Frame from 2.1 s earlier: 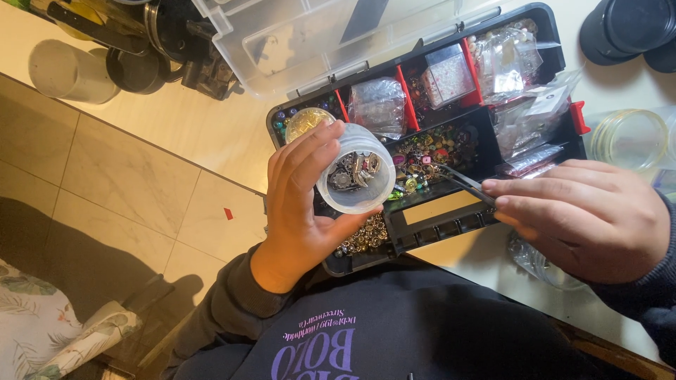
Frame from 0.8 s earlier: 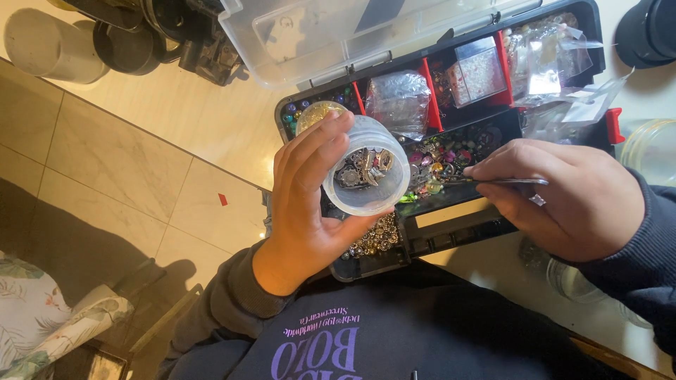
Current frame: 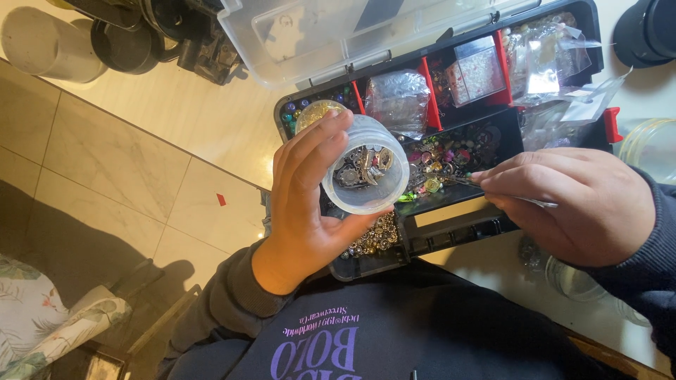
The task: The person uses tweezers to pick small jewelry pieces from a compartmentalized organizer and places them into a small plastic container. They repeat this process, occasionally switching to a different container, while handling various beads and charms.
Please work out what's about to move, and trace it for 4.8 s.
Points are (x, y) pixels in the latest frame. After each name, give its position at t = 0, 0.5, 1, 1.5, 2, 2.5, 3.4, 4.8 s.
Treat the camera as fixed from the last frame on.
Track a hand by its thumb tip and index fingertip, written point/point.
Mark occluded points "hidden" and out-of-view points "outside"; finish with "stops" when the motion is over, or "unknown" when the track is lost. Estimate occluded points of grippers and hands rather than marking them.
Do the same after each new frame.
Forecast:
metal tweezers: (502, 192) (505, 184) (478, 193) (539, 312) (640, 339) (641, 285) (482, 172) (523, 174)
clear jar of silver charms: (364, 169) (363, 168) (365, 168) (366, 175) (416, 186) (382, 159) (353, 164) (351, 166)
small silver jewelry piece: hidden hidden hidden (482, 246) (591, 272) hidden hidden hidden
left hand: (389, 201)/(345, 141) (390, 202)/(345, 138) (390, 202)/(346, 137) (391, 208)/(346, 142) (429, 222)/(396, 147) (409, 203)/(345, 114) (382, 210)/(332, 128) (380, 212)/(330, 130)
right hand: (504, 201)/(493, 188) (498, 189)/(491, 177) (499, 226)/(491, 212) (568, 375)/(567, 362) outside outside (486, 191)/(477, 175) (503, 170)/(500, 158)

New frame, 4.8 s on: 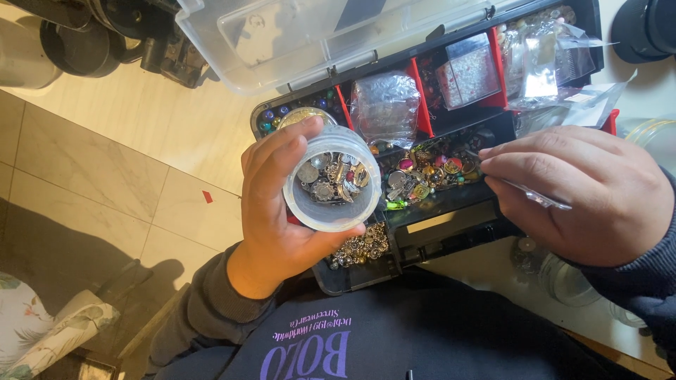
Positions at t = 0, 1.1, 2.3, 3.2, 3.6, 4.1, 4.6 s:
metal tweezers: (512, 184) (575, 297) (635, 325) (649, 238) (599, 181) (521, 174) (525, 189)
clear jar of silver charms: (332, 180) (342, 183) (464, 196) (396, 198) (345, 174) (346, 159) (348, 159)
small silver jewelry piece: hidden (516, 234) (589, 268) hidden hidden hidden hidden
left hand: (365, 226)/(306, 144) (368, 217)/(313, 143) (476, 233)/(461, 140) (413, 233)/(363, 146) (373, 219)/(309, 118) (375, 198)/(320, 110) (378, 197)/(324, 109)
right hand: (492, 178)/(488, 166) (599, 343)/(601, 328) (644, 371)/(649, 366) (662, 252)/outside (576, 184)/(590, 168) (503, 175)/(505, 166) (508, 190)/(496, 174)

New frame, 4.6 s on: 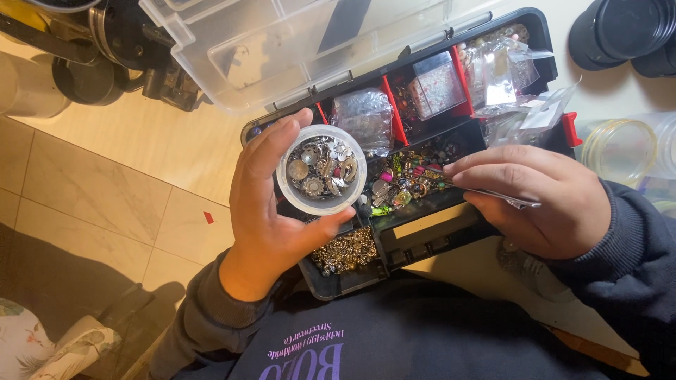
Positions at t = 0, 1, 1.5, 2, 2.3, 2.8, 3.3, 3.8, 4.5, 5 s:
metal tweezers: (486, 192) (448, 195) (457, 191) (426, 185) (490, 156) (548, 175) (659, 233) (648, 229) (454, 145) (438, 141)
small silver clasp: hidden hidden hidden hidden hidden (440, 217) (541, 273) hidden hidden hidden
right hand: (471, 193)/(459, 179) (455, 204)/(441, 191) (450, 192)/(438, 184) (454, 213)/(435, 198) (488, 163)/(489, 156) (578, 165)/(577, 152) outside (659, 240)/(668, 208) (429, 158)/(444, 148) (425, 149)/(434, 140)

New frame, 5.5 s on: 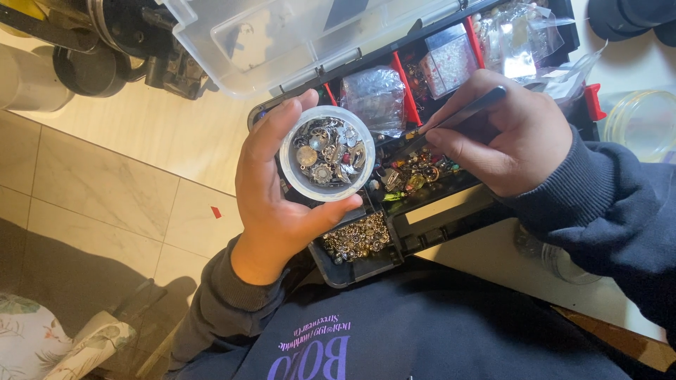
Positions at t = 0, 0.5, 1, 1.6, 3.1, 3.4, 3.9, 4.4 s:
metal tweezers: (452, 119) (451, 118) (452, 116) (455, 121) (607, 276) outside (495, 145) (471, 139)
clear jar of silver charms: (326, 153) (327, 152) (327, 152) (326, 152) (349, 153) (342, 149) (336, 146) (336, 147)
left hand: (360, 195)/(294, 107) (359, 195)/(294, 107) (359, 195)/(295, 107) (358, 195)/(294, 107) (374, 191)/(323, 105) (369, 191)/(309, 102) (367, 184)/(308, 98) (366, 186)/(310, 102)
right hand: (431, 136)/(440, 125) (435, 126)/(442, 122) (437, 123)/(455, 118) (435, 130)/(443, 123) (625, 311)/(616, 298) (655, 291)/outside (462, 147)/(477, 141) (449, 138)/(465, 139)

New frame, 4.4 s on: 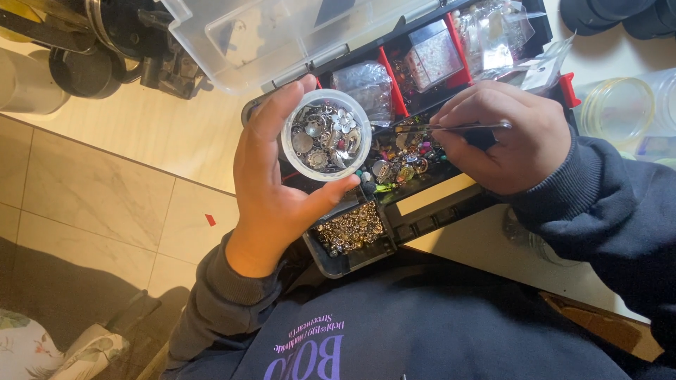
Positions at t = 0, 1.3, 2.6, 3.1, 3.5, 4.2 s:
metal tweezers: (454, 128) (468, 173) (485, 167) (627, 244) (661, 289) outside
clear jar of silver charms: (325, 135) (323, 134) (324, 135) (323, 137) (344, 130) (633, 258)
left hand: (355, 173)/(300, 92) (353, 172)/(296, 89) (353, 172)/(296, 91) (356, 181)/(297, 94) (370, 176)/(312, 81) (643, 304)/outside
right hand: (433, 128)/(448, 127) (441, 165)/(455, 162) (460, 165)/(477, 167) (638, 266)/(659, 265) (653, 301)/outside outside

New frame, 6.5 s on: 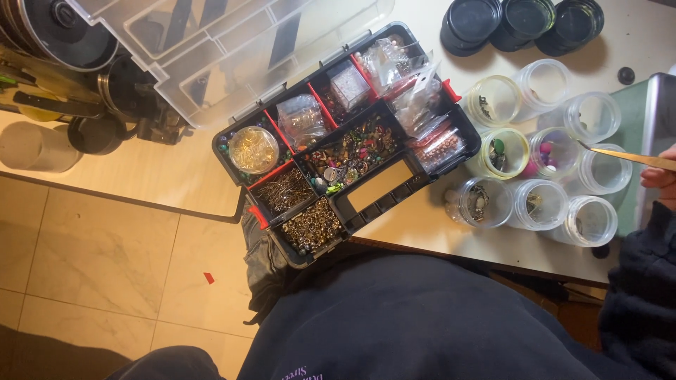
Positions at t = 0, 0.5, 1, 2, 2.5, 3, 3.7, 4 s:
metal tweezers: (644, 159) hidden hidden outside (568, 159) (470, 131) (436, 113) (422, 129)
clear jar of multicolored glass beads: (587, 118) (587, 118) (587, 118) (608, 95) (324, 106) (251, 159) (283, 151) (288, 151)

